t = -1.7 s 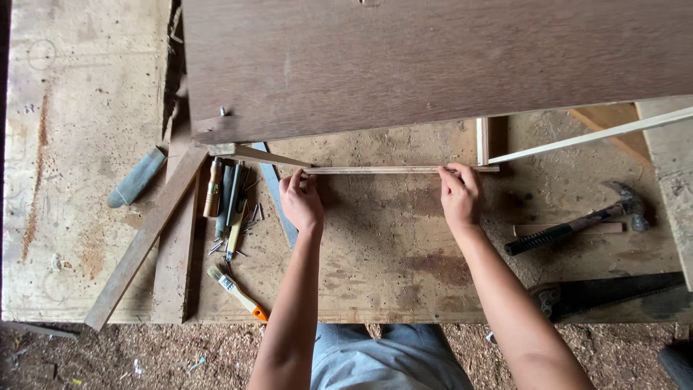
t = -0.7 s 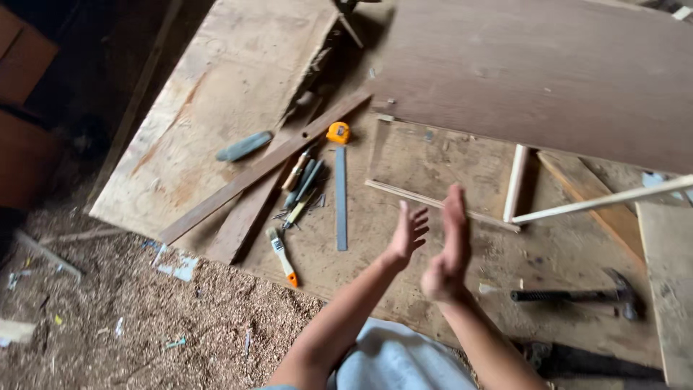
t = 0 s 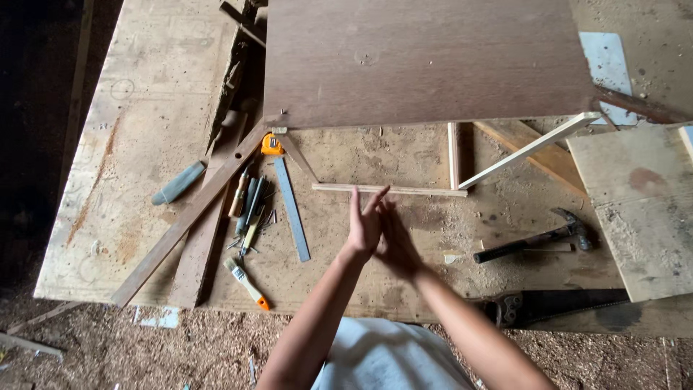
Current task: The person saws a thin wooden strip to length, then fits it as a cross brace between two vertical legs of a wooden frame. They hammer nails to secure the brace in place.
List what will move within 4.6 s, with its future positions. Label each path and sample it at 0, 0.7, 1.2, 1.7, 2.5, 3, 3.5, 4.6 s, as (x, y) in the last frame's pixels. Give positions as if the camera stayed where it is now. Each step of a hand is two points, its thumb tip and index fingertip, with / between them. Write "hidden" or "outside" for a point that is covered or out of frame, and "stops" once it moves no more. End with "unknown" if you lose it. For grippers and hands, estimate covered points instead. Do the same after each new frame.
thin pale wooden strip: (392, 190) (392, 190) (392, 190) (392, 190) (399, 165) (386, 160) (387, 165) (396, 177)
left hand: (351, 195)/(382, 190) (354, 198)/(371, 195) (344, 201)/(344, 199) (323, 175)/(314, 174) (327, 170)/(322, 172) (321, 167)/(315, 167) (323, 168)/(320, 164) (330, 181)/(324, 181)
right hand: (371, 233)/(375, 200) (399, 220)/(403, 202) (418, 214)/(423, 204) (439, 182)/(445, 180) (463, 181)/(482, 170) (383, 180)/(390, 168) (359, 172)/(357, 167) (468, 190)/(478, 178)

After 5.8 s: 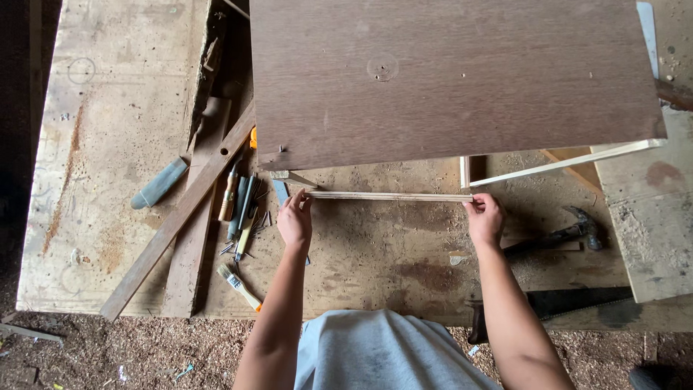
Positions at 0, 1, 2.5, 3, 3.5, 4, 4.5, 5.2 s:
thin pale wooden strip: (390, 196) (390, 180) (382, 136) (403, 121) (374, 186) (369, 203) (369, 200) (382, 199)
left hand: (310, 199)/(302, 190) (313, 184)/(304, 176) (258, 151)/(252, 137) (249, 124)/(259, 128) (228, 192)/(235, 190) (226, 208)/(238, 210) (229, 208)/(244, 206) (238, 198)/(247, 199)
right hand: (466, 205)/(473, 201) (461, 182)/(472, 172) (505, 121)/(501, 113) (549, 108)/(551, 114) (512, 177)/(512, 179) (508, 189)/(504, 194) (513, 186)/(509, 195) (524, 191)/(520, 199)

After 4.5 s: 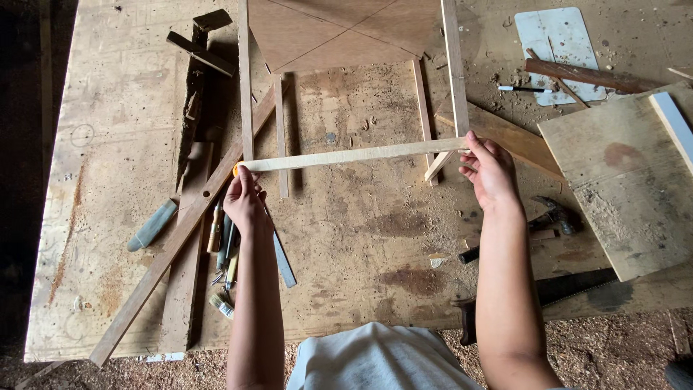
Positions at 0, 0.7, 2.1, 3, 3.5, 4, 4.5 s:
thin pale wooden strip: (354, 155) (365, 153) (363, 153) (384, 164) (369, 167) (378, 159) (379, 158)
left hand: (239, 168)/(252, 168) (246, 158)/(253, 162) (248, 160)/(255, 165) (253, 163)/(256, 158) (266, 163)/(245, 152) (257, 160)/(252, 150) (258, 161)/(260, 152)
right hand: (472, 135)/(471, 145) (481, 138)/(480, 146) (476, 140)/(479, 150) (485, 167)/(480, 174) (480, 167)/(473, 174) (485, 164)/(487, 166) (485, 160)/(487, 158)

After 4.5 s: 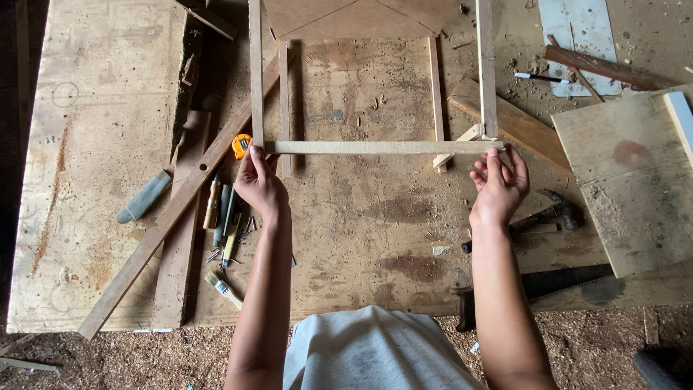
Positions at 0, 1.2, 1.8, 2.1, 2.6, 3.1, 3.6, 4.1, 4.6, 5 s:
thin pale wooden strip: (381, 147) (399, 142) (388, 145) (390, 140) (333, 111) (354, 125) (329, 145) (354, 157) (346, 161) (358, 151)
left hand: (254, 148)/(256, 139) (265, 148)/(270, 141) (255, 157)/(263, 150) (252, 162)/(264, 161) (218, 170)/(227, 168) (238, 172)/(240, 166) (244, 172)/(240, 165) (252, 171)/(238, 160) (239, 176)/(232, 161) (228, 170)/(224, 159)
right hand: (494, 152)/(495, 149) (520, 139)/(523, 143) (510, 135)/(510, 139) (518, 125)/(517, 124) (426, 69)/(437, 60) (474, 87)/(480, 72) (472, 128)/(457, 124) (475, 154)/(466, 154) (419, 164)/(414, 165) (441, 133)/(434, 140)

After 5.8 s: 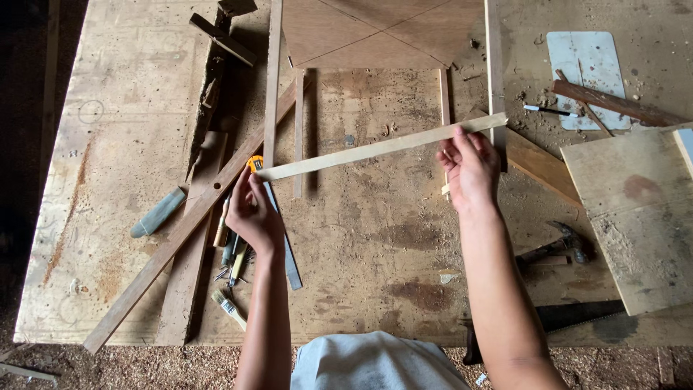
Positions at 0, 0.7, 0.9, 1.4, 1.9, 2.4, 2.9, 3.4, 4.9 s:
thin pale wooden strip: (381, 147) (389, 150) (392, 135) (418, 72) (418, 57) (430, 59) (441, 61) (442, 64) (424, 72)
wooden frame with plywood top and legs: (379, 43) (379, 43) (379, 43) (379, 43) (379, 43) (379, 43) (379, 43) (379, 43) outside
left hand: (252, 176)/(249, 165) (258, 156)/(254, 146) (262, 132)/(258, 120) (292, 57)/(287, 54) (288, 51)/(289, 60) (295, 63)/(305, 70) (308, 59)/(319, 69) (309, 58)/(321, 70) (306, 68)/(314, 71)
right hand: (461, 127)/(458, 129) (476, 150)/(472, 152) (477, 138)/(470, 137) (498, 81)/(495, 81) (503, 60)/(496, 63) (510, 60)/(503, 66) (521, 65)/(513, 72) (523, 65)/(516, 71) (510, 78)/(503, 79)

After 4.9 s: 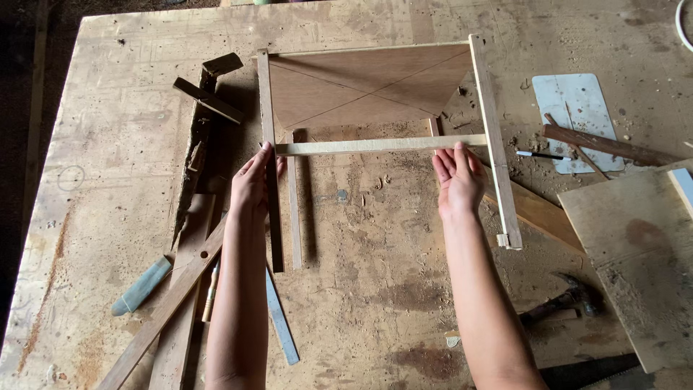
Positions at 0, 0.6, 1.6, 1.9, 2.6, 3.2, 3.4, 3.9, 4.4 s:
thin pale wooden strip: (381, 144) (385, 145) (378, 144) (379, 143) (381, 137) (380, 138) (386, 131) (369, 119) (395, 132)
wooden frame with plywood top and legs: (370, 100) (372, 101) (367, 95) (368, 97) (369, 104) (368, 108) (374, 97) (352, 90) (385, 88)
left hand: (263, 147)/(273, 148) (266, 148)/(275, 152) (259, 146)/(269, 149) (269, 143)/(268, 149) (278, 134)/(278, 143) (278, 134)/(279, 142) (278, 127)/(282, 135) (257, 121)/(259, 130) (282, 138)/(292, 142)
right hand: (462, 145)/(455, 146) (456, 150)/(451, 149) (502, 134)/(494, 138) (496, 132)/(491, 133) (496, 127)/(488, 134) (494, 129)/(489, 133) (499, 120)/(500, 120) (487, 97)/(487, 97) (476, 126)/(522, 107)

